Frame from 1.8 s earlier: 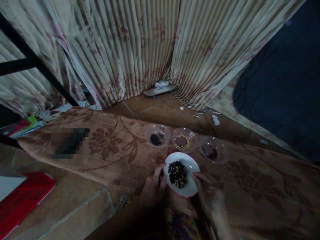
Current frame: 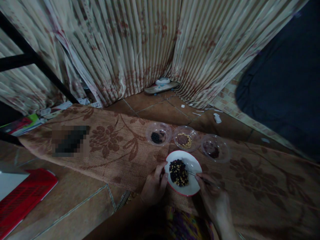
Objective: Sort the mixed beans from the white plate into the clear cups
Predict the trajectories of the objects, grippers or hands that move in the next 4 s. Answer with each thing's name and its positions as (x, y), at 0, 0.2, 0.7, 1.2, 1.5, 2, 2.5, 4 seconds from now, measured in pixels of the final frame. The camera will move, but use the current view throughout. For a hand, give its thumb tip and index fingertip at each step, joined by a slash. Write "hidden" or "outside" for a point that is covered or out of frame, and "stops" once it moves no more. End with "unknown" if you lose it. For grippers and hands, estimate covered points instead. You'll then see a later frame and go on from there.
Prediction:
metal tweezers: (202, 179) (202, 179) (202, 180) (199, 180) (200, 180) (201, 179) (246, 167) (205, 177)
right hand: (197, 177)/(196, 177) (197, 177)/(196, 178) (196, 178)/(195, 178) (196, 178)/(193, 178) (195, 179)/(193, 178) (196, 177)/(194, 178) (234, 161)/(232, 163) (199, 176)/(197, 176)

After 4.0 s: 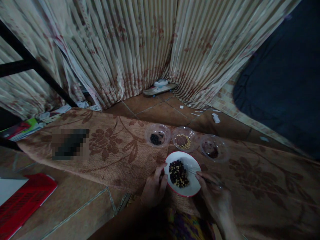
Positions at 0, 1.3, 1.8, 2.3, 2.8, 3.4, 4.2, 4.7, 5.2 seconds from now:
metal tweezers: (204, 177) (198, 177) (199, 178) (243, 164) (206, 176) (198, 175) (198, 175) (243, 161) (198, 174)
right hand: (198, 177)/(197, 176) (192, 176)/(191, 175) (194, 177)/(193, 177) (234, 159)/(233, 161) (201, 175)/(199, 172) (193, 174)/(191, 174) (194, 173)/(191, 174) (235, 157)/(234, 159) (194, 173)/(192, 172)

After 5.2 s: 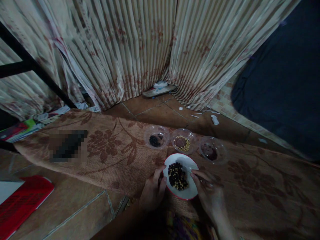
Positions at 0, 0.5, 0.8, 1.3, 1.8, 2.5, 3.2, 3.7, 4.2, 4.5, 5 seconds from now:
metal tweezers: (198, 176) (195, 175) (197, 176) (196, 176) (196, 176) (195, 176) (199, 185) (198, 180) (196, 179) stops
right hand: (193, 175)/(191, 174) (192, 175)/(190, 173) (193, 175)/(191, 174) (192, 176)/(189, 174) (192, 176)/(189, 175) (192, 177)/(189, 175) (194, 182)/(191, 184) (193, 179)/(191, 179) stops

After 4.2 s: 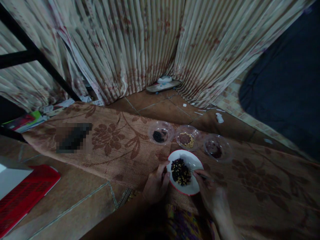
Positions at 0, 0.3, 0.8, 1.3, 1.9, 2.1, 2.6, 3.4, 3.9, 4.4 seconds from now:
metal tweezers: (199, 175) (199, 176) (199, 175) (200, 175) (222, 177) (253, 167) (231, 182) (216, 189) (206, 180) (204, 179)
right hand: (195, 174)/(194, 174) (195, 174)/(193, 174) (195, 174)/(194, 174) (196, 174)/(193, 174) (213, 172)/(210, 172) (240, 160)/(238, 162) (220, 175)/(219, 173) (209, 186)/(208, 186) (200, 179)/(199, 177) (199, 179)/(198, 177)

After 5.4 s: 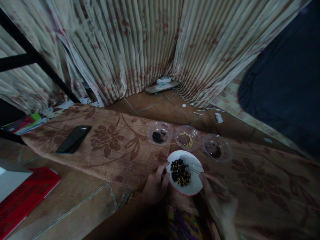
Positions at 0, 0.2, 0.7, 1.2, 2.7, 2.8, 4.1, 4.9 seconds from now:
metal tweezers: (207, 178) (206, 164) (196, 154) hidden (206, 177) (206, 176) (206, 182) (208, 184)
right hand: (201, 176)/(201, 177) (195, 159)/(195, 159) (190, 150)/(189, 150) unknown

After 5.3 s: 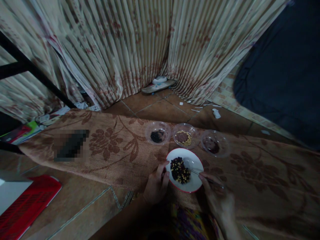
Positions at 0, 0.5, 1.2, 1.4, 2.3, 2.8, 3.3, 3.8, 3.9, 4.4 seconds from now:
metal tweezers: (206, 178) (219, 178) (241, 170) (208, 183) (208, 175) (217, 184) (202, 192) (199, 192) (211, 192) (215, 189)
right hand: (201, 177)/(200, 177) (211, 173)/(210, 173) (229, 164)/(229, 165) (200, 180)/(198, 179) (201, 173)/(199, 173) (207, 181)/(206, 180) (196, 189)/(193, 188) (193, 190)/(189, 188) (202, 190)/(199, 187) (207, 186)/(206, 185)

